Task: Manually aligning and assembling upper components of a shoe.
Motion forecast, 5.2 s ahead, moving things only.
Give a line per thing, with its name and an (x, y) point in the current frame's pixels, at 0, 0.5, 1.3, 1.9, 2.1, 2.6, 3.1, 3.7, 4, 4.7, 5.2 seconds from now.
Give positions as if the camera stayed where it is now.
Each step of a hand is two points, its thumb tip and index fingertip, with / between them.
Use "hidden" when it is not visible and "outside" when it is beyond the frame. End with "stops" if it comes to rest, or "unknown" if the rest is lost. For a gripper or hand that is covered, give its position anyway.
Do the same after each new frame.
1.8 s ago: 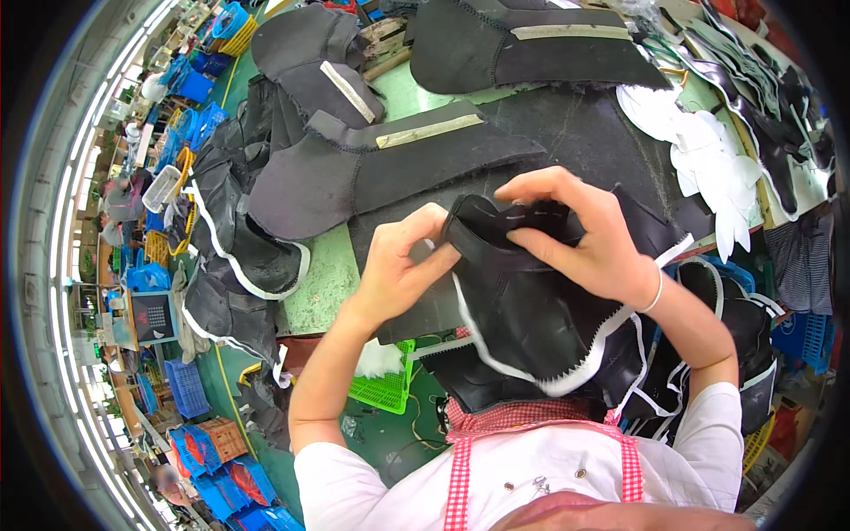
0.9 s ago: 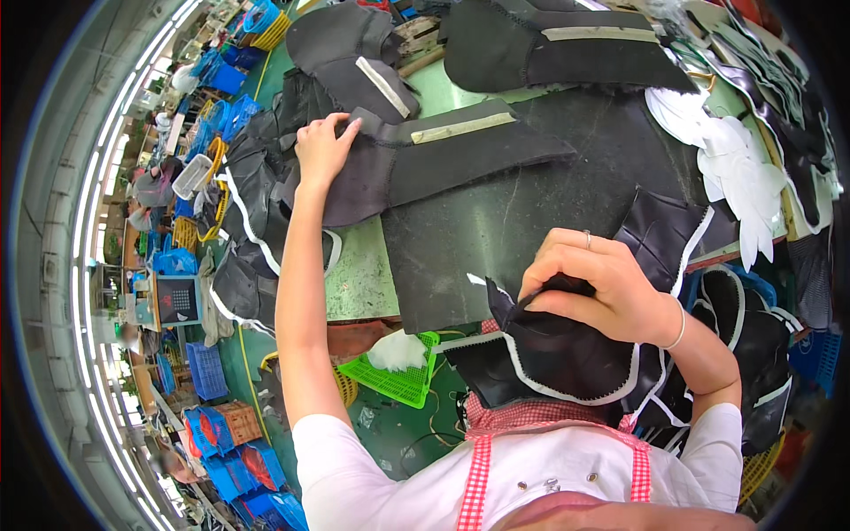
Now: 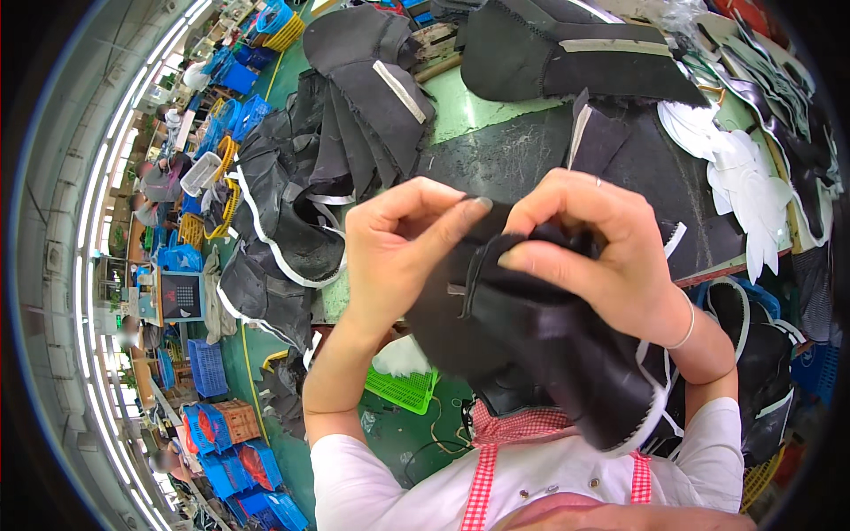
black leather boot upper with white trim: (571, 348) (574, 337) (569, 333) (570, 343) (578, 355) (563, 353) (545, 376) (524, 370) (525, 378) (548, 376) (554, 390)
dark fur-backed boot lining with beige strip: (471, 252) (526, 223) (599, 165) (588, 185) (587, 197) (627, 203) (558, 301) (548, 299) (546, 305) (557, 330) (556, 321)
left hand: (474, 207)/(472, 205) (501, 211)/(511, 210) (506, 255)/(511, 233) (473, 254)/(459, 247) (512, 299)/(505, 276) (483, 317)/(473, 301) (495, 338)/(487, 315) (468, 333)/(484, 299) (450, 356)/(484, 319) (510, 380)/(481, 350) (541, 372)/(521, 342)
right hand: (515, 265)/(524, 238) (537, 253)/(546, 232) (531, 246)/(558, 227) (548, 275)/(586, 262) (547, 292)/(581, 278) (568, 310)/(601, 289) (587, 334)/(610, 294) (575, 337)/(581, 301) (584, 332)/(607, 307) (609, 333)/(630, 308) (598, 329)/(627, 313)

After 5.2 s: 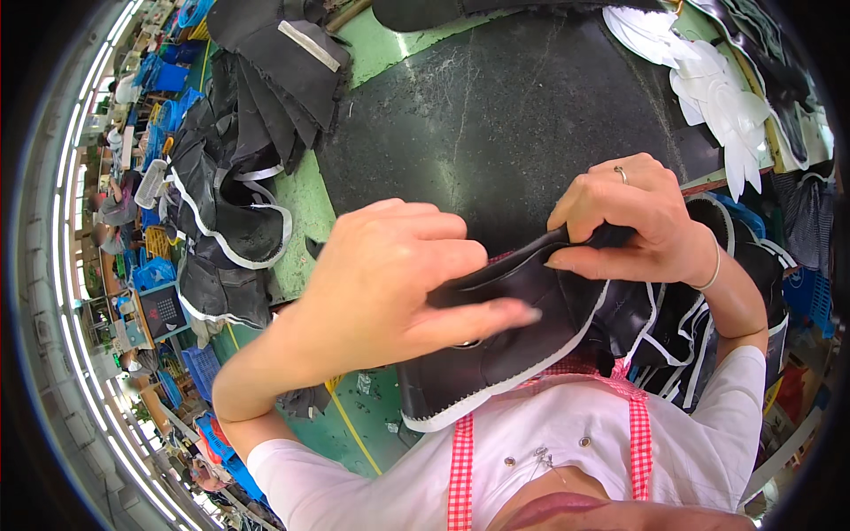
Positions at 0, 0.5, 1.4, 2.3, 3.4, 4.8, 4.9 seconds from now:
black leather boot upper with white trim: (511, 345) (512, 324) (557, 306) (520, 324) (494, 267) (433, 190) (451, 211)
dark fur-backed boot lining with beige strip: (511, 258) (530, 233) (517, 236) (473, 223) (457, 173) (429, 124) (441, 165)
left hand: (493, 325)/(464, 293) (496, 303)/(469, 276) (485, 289)/(458, 275) (463, 297)/(429, 276) (449, 218)/(424, 210) (365, 129)/(367, 122) (381, 162)/(388, 168)
right hand: (557, 265)/(590, 244) (576, 248)/(591, 208) (597, 199)/(584, 202) (561, 243)/(560, 225) (522, 181)/(538, 183) (490, 114)/(496, 94) (480, 181)/(476, 167)

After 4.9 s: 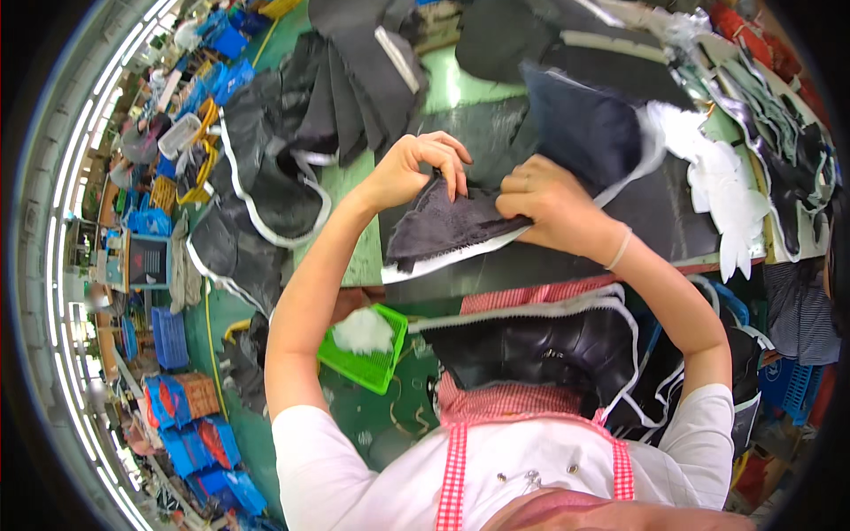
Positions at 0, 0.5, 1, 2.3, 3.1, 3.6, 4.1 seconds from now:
black leather boot upper with white trim: (491, 246) (530, 262) (530, 262) (530, 262) (510, 273) (496, 290) (533, 359)
dark fur-backed boot lining with beige strip: (491, 206) (492, 220) (535, 228) (528, 230) (499, 230) (506, 237) hidden
left hand: (440, 189)/(447, 195) (380, 189)/(417, 171) (517, 249)/(525, 222) (547, 206)/(565, 185) (467, 298)/(497, 259) (477, 297)/(498, 251) (519, 334)/(513, 301)
right hand: (519, 228)/(521, 214) (644, 222)/(647, 175) (596, 258)/(577, 204) (592, 208)/(610, 189) (590, 302)/(576, 252) (623, 275)/(616, 253) (594, 340)/(584, 283)

